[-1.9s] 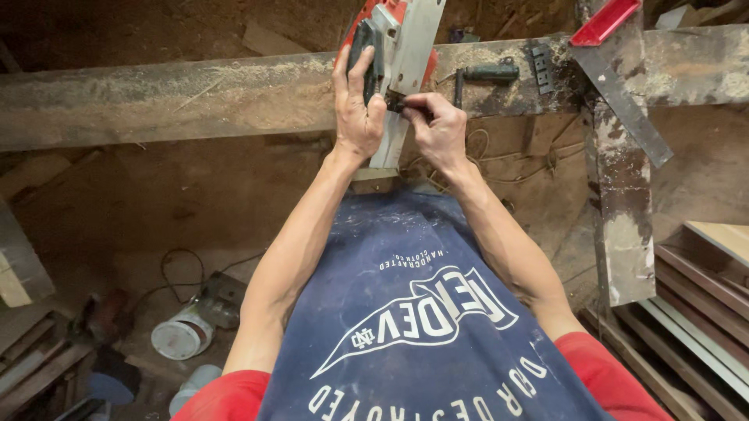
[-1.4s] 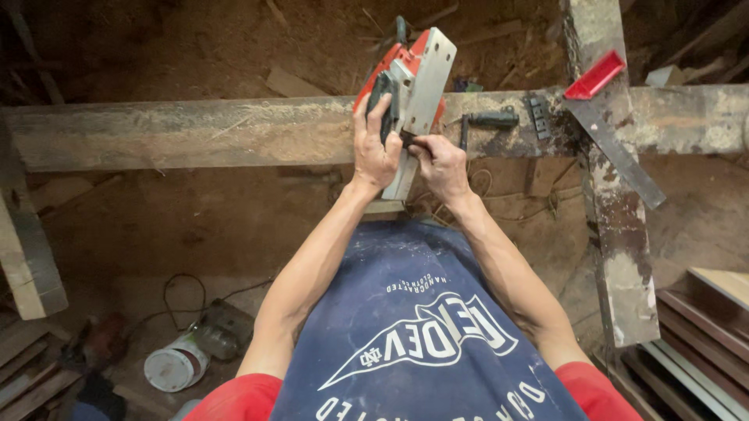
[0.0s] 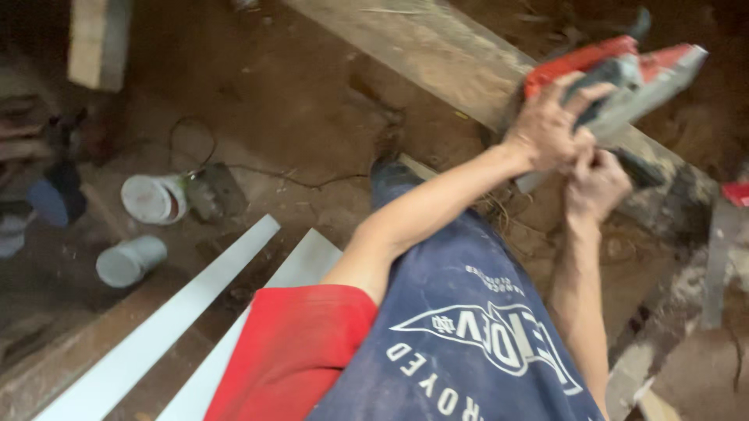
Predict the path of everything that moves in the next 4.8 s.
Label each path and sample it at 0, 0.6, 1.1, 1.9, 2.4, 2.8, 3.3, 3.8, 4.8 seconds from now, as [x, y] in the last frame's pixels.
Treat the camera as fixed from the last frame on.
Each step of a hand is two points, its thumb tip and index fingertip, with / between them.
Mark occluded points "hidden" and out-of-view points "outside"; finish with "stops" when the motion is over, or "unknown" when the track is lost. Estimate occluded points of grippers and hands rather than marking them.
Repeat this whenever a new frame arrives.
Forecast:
red electric hand planer: [609, 96] [604, 93] [609, 99] [626, 103] [628, 104] [631, 106] [627, 104] [627, 99] [623, 95]
left hand: [589, 135]/[606, 86] [601, 133]/[614, 82] [590, 128]/[611, 82] [577, 124]/[605, 78] stops
right hand: [588, 143]/[585, 152] [589, 148]/[590, 152] [589, 142]/[591, 148] [581, 139]/[576, 149] [585, 139]/[582, 146] [572, 140]/[577, 145] [579, 138]/[572, 148] [589, 136]/[582, 143] [580, 140]/[583, 142]

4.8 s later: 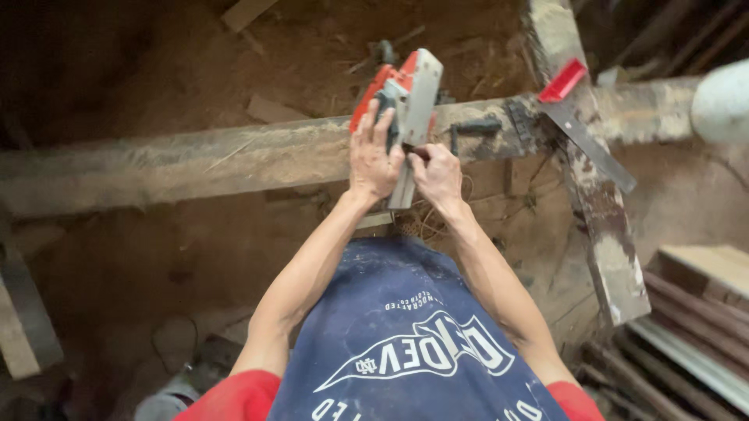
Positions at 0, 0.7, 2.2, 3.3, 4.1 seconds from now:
red electric hand planer: [405, 111] [398, 110] [423, 109] [400, 105] [391, 123]
right hand: [411, 152]/[417, 149] [417, 148]/[425, 154] [411, 149]/[417, 154] [412, 151]/[417, 152] [434, 151]/[436, 156]

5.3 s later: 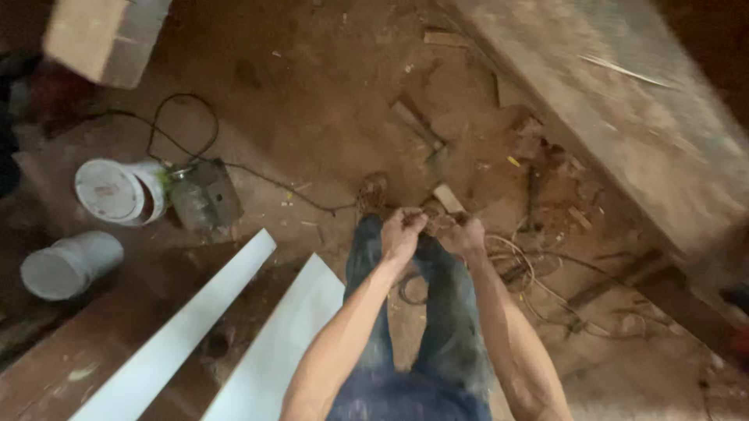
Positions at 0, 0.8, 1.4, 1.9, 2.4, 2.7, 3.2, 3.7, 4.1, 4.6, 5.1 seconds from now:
yellowish wooden stick: hidden [459, 36] [434, 125] [671, 270] outside outside outside outside outside outside outside
left hand: [424, 218]/[419, 214] [414, 141]/[408, 128] [426, 178]/[412, 151] [543, 328]/[553, 279] outside outside outside outside outside outside/[746, 245] outside
right hand: [446, 222]/[451, 218] [460, 38]/[468, 38] [424, 143]/[427, 134] [630, 350]/[632, 313] outside outside outside outside outside outside outside

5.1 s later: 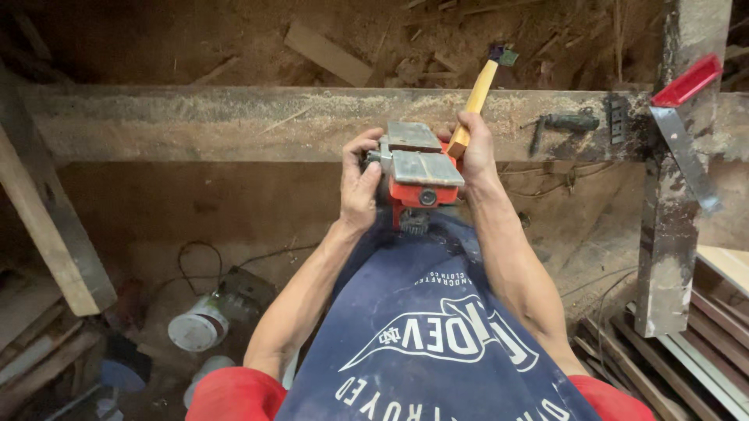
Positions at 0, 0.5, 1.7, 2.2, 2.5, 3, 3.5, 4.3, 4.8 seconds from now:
yellowish wooden stick: [473, 108] [471, 104] [495, 91] [452, 97] [441, 96] [423, 97] [458, 107] [465, 103] [462, 110]
left hand: [373, 168]/[375, 148] [382, 175]/[379, 159] [380, 156]/[378, 147] [381, 158]/[385, 144] stops
right hand: [465, 115]/[455, 125] [460, 116]/[450, 127] [492, 99]/[508, 70] [453, 110]/[457, 65] [444, 110]/[447, 67] [425, 109]/[425, 67] [464, 110]/[465, 84] [468, 99]/[471, 82] [469, 104]/[468, 87]

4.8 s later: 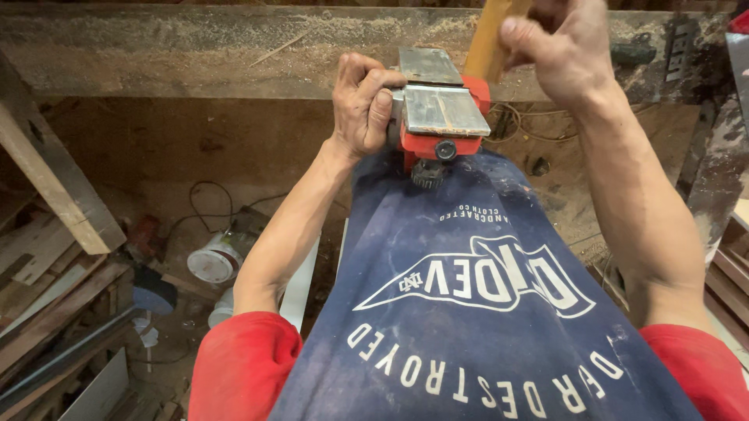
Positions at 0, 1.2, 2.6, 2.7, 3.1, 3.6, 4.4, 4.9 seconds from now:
yellowish wooden stick: [494, 32] [503, 30] [442, 29] [442, 30] [443, 28] [444, 30] [438, 25] outside
right hand: [504, 23]/outside [510, 32]/outside [448, 31]/outside [448, 32]/outside [450, 31]/outside [449, 30]/outside [442, 29]/outside [453, 8]/outside

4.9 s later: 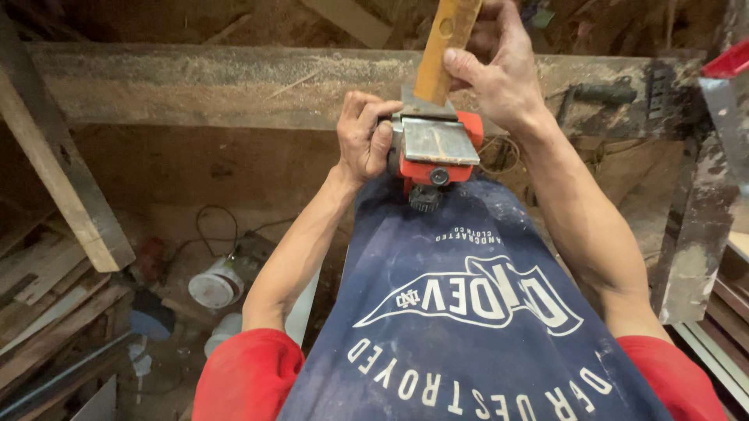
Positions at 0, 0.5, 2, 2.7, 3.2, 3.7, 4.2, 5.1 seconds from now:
yellowish wooden stick: [446, 43] [492, 31] [490, 12] [498, 43] [446, 39] [540, 36] [495, 54] [494, 57]
right hand: [447, 56]/[465, 15] [485, 53]/[506, 21] [479, 50]/[499, 13] [493, 71]/[509, 37] [448, 82]/[459, 36] [528, 73]/[550, 33] [491, 70]/[511, 35] [496, 70]/[513, 38]

